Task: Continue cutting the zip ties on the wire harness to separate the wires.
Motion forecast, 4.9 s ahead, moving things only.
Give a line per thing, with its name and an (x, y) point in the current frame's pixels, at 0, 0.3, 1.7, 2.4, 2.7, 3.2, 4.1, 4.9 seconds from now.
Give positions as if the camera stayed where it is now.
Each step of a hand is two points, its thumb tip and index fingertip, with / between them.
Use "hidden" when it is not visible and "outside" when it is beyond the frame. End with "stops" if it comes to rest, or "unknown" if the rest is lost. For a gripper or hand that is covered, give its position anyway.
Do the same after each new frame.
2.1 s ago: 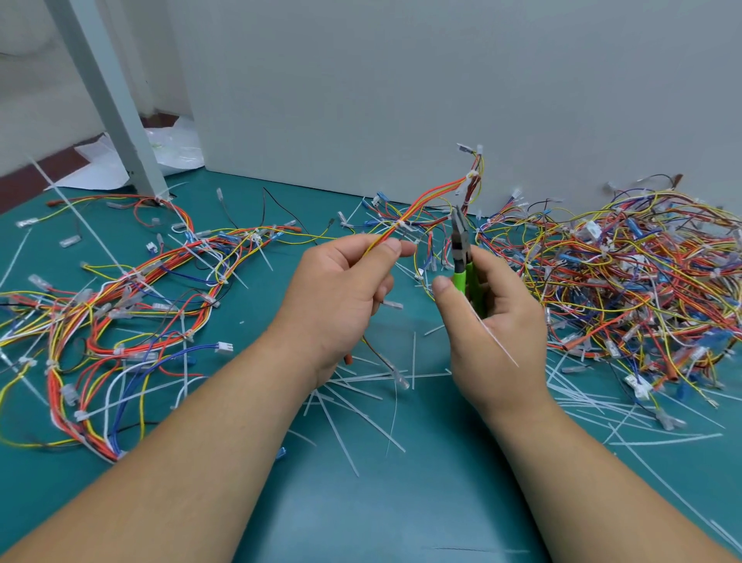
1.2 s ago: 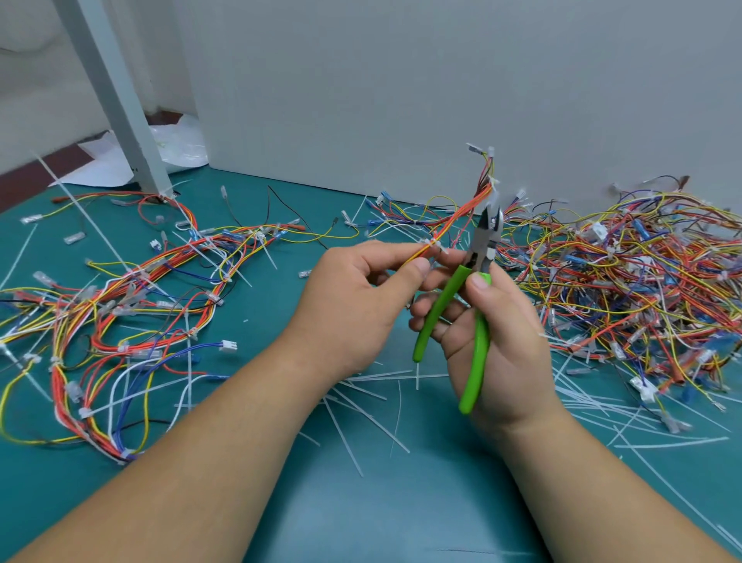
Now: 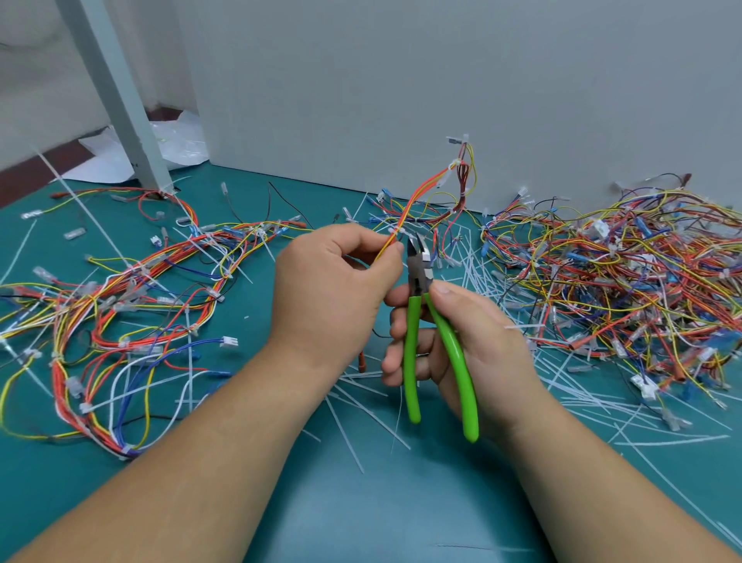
green-handled wire cutters: (422, 296) (423, 297) (424, 294) (430, 293) (450, 289) (448, 284) stops
multicolored wire harness: (425, 188) (432, 195) (429, 195) (434, 193) (438, 194) (429, 191) (447, 208) (446, 204)
left hand: (396, 241)/(400, 255) (395, 251)/(400, 264) (394, 247)/(396, 255) (403, 247)/(409, 256) (416, 245)/(418, 263) (404, 239)/(406, 254) (419, 256)/(419, 277) (413, 253)/(417, 268)
right hand: (423, 289)/(384, 303) (421, 286)/(384, 304) (425, 276)/(381, 302) (430, 278)/(393, 299) (472, 274)/(407, 296) (427, 297)/(432, 274) (430, 294)/(429, 282) (436, 288)/(450, 311)

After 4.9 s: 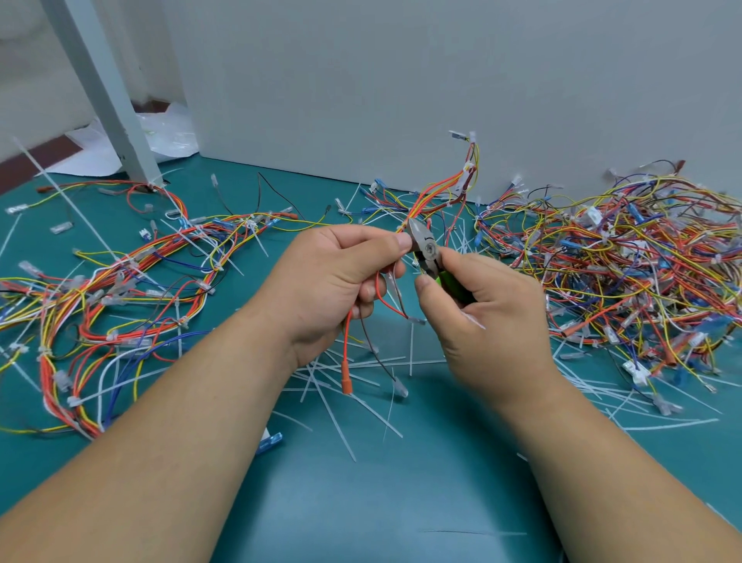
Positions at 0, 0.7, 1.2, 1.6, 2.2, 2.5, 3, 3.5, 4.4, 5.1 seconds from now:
green-handled wire cutters: (437, 269) (441, 284) (509, 248) (522, 243) (508, 261) (428, 314) (521, 252) (520, 253) (512, 258) (518, 259)
multicolored wire harness: (436, 190) (428, 167) (462, 189) (472, 192) (439, 176) (363, 170) (452, 234) (472, 278) (460, 267) (503, 288)
left hand: (403, 241)/(407, 256) (388, 239)/(391, 220) (412, 282)/(415, 287) (406, 269)/(417, 277) (361, 187)/(390, 231) (364, 207)/(388, 219) (429, 266)/(428, 327) (439, 325)/(426, 361) (416, 308)/(384, 289) (347, 230)/(351, 238)
right hand: (427, 277)/(442, 299) (425, 277)/(397, 252) (500, 243)/(463, 210) (527, 235)/(484, 206) (523, 259)/(444, 230) (427, 327)/(369, 294) (535, 242)/(473, 205) (527, 248)/(452, 221) (517, 259)/(442, 218) (524, 252)/(500, 249)

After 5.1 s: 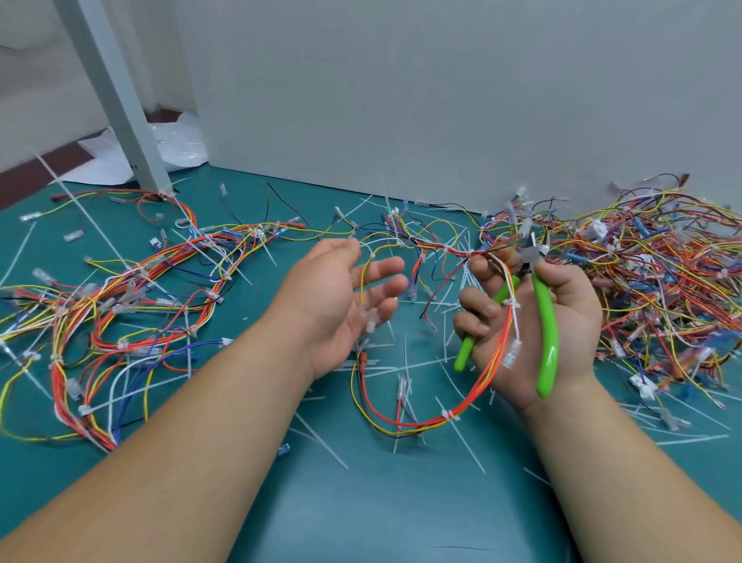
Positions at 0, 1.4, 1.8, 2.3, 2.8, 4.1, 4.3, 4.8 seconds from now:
green-handled wire cutters: (525, 273) (531, 280) (417, 294) (423, 291) (423, 290) (461, 273) (453, 276) (453, 282)
multicolored wire harness: (510, 302) (460, 277) (435, 266) (434, 266) (432, 265) (423, 265) (418, 261) (412, 266)
left hand: (355, 242)/(359, 250) (364, 267)/(384, 261) (361, 257)/(382, 253) (380, 264)/(399, 259) (380, 267)/(398, 260) (426, 306)/(428, 309) (405, 254)/(411, 284) (400, 280)/(399, 285)
right hand: (531, 267)/(507, 263) (466, 283)/(514, 211) (393, 330)/(412, 295) (399, 323)/(417, 308) (403, 316)/(421, 314) (455, 281)/(422, 266) (452, 294)/(414, 266) (445, 296)/(417, 265)

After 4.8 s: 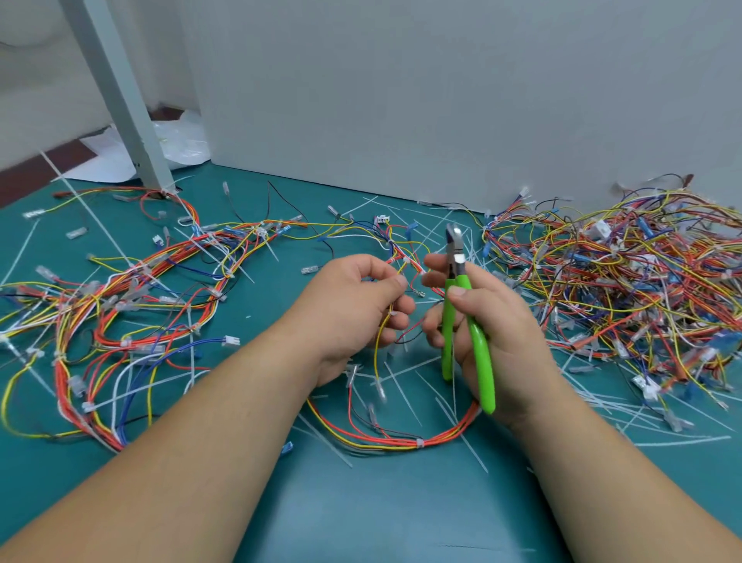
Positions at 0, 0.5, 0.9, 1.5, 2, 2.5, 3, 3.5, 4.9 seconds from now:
green-handled wire cutters: (457, 281) (487, 266) (461, 272) (452, 284) (443, 276) (439, 280) (427, 284) (429, 285) (470, 264)
multicolored wire harness: (415, 265) (431, 284) (426, 276) (422, 269) (419, 268) (414, 262) (400, 254) (401, 253) (415, 272)
left hand: (403, 278)/(402, 284) (384, 265)/(406, 268) (385, 264)/(406, 265) (384, 263)/(405, 260) (381, 260)/(403, 256) (377, 254)/(399, 249) (380, 253)/(401, 245) (389, 258)/(407, 244) (391, 261)/(413, 250)
right hand: (449, 295)/(420, 264) (466, 268)/(475, 222) (451, 269)/(452, 223) (431, 290)/(431, 254) (435, 291)/(432, 278) (424, 294)/(426, 296) (411, 304)/(421, 282) (416, 301)/(425, 299) (466, 269)/(434, 270)

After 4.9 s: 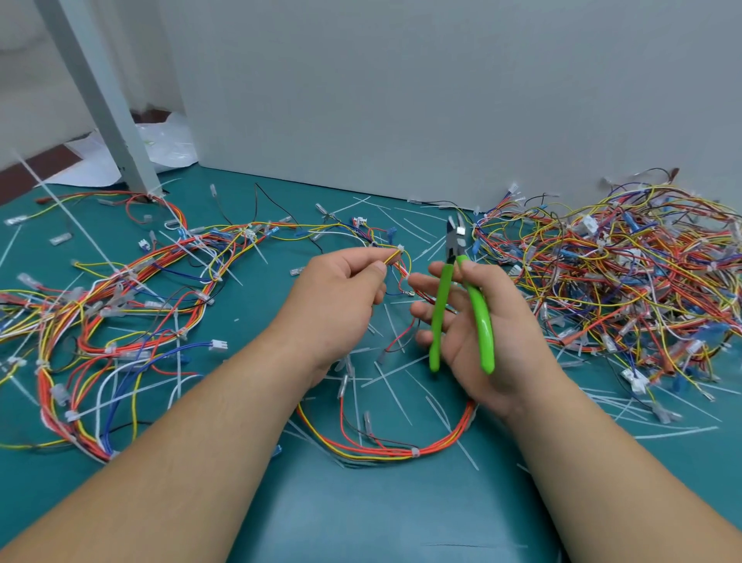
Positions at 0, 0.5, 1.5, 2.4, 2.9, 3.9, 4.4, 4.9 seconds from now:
green-handled wire cutters: (457, 262) (476, 262) (514, 263) (420, 311) (512, 253) (452, 277) (481, 268) (490, 269)
multicolored wire harness: (403, 272) (414, 260) (435, 271) (391, 289) (366, 305) (403, 306) (420, 294) (399, 283)
left hand: (378, 261)/(401, 250) (393, 280)/(415, 279) (365, 256)/(357, 259) (410, 282)/(425, 269) (372, 246)/(369, 221) (397, 276)/(410, 248) (420, 271)/(370, 235) (405, 287)/(411, 287)
right hand: (453, 267)/(422, 268) (478, 268)/(422, 256) (521, 268)/(475, 259) (441, 348)/(373, 337) (520, 262)/(453, 238) (445, 298)/(402, 258) (485, 292)/(422, 242) (489, 292)/(437, 228)

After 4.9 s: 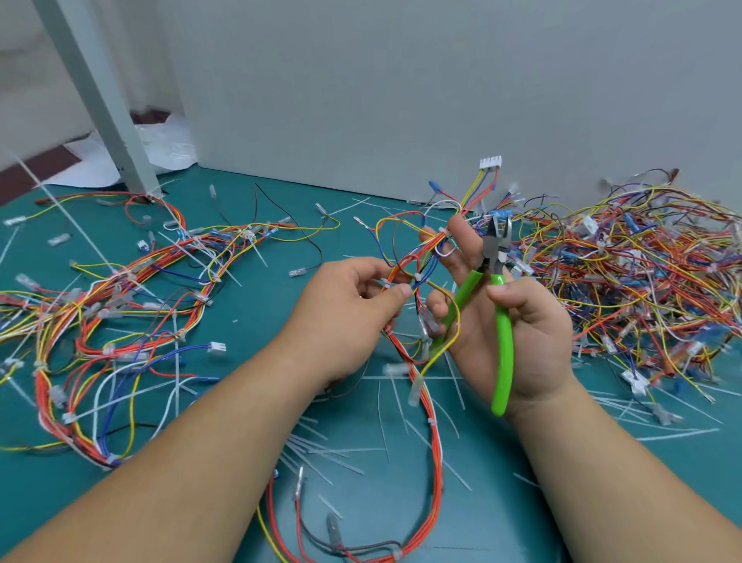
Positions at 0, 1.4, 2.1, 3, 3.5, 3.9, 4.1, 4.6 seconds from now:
green-handled wire cutters: (489, 270) (444, 298) (493, 270) (559, 252) (559, 255) (512, 263) (487, 274) (483, 278)
multicolored wire harness: (398, 284) (389, 298) (413, 281) (440, 270) (401, 246) (390, 196) (377, 183) (403, 182)
left hand: (404, 288)/(410, 288) (404, 256)/(409, 242) (429, 306)/(402, 242) (444, 331)/(417, 285) (399, 282)/(402, 280) (383, 252)/(378, 248) (367, 238)/(364, 228) (373, 243)/(385, 221)
right hand: (488, 293)/(436, 229) (434, 330)/(391, 255) (491, 299)/(424, 238) (560, 265)/(514, 235) (556, 262)/(486, 213) (518, 284)/(446, 226) (489, 300)/(413, 255) (480, 314)/(404, 268)

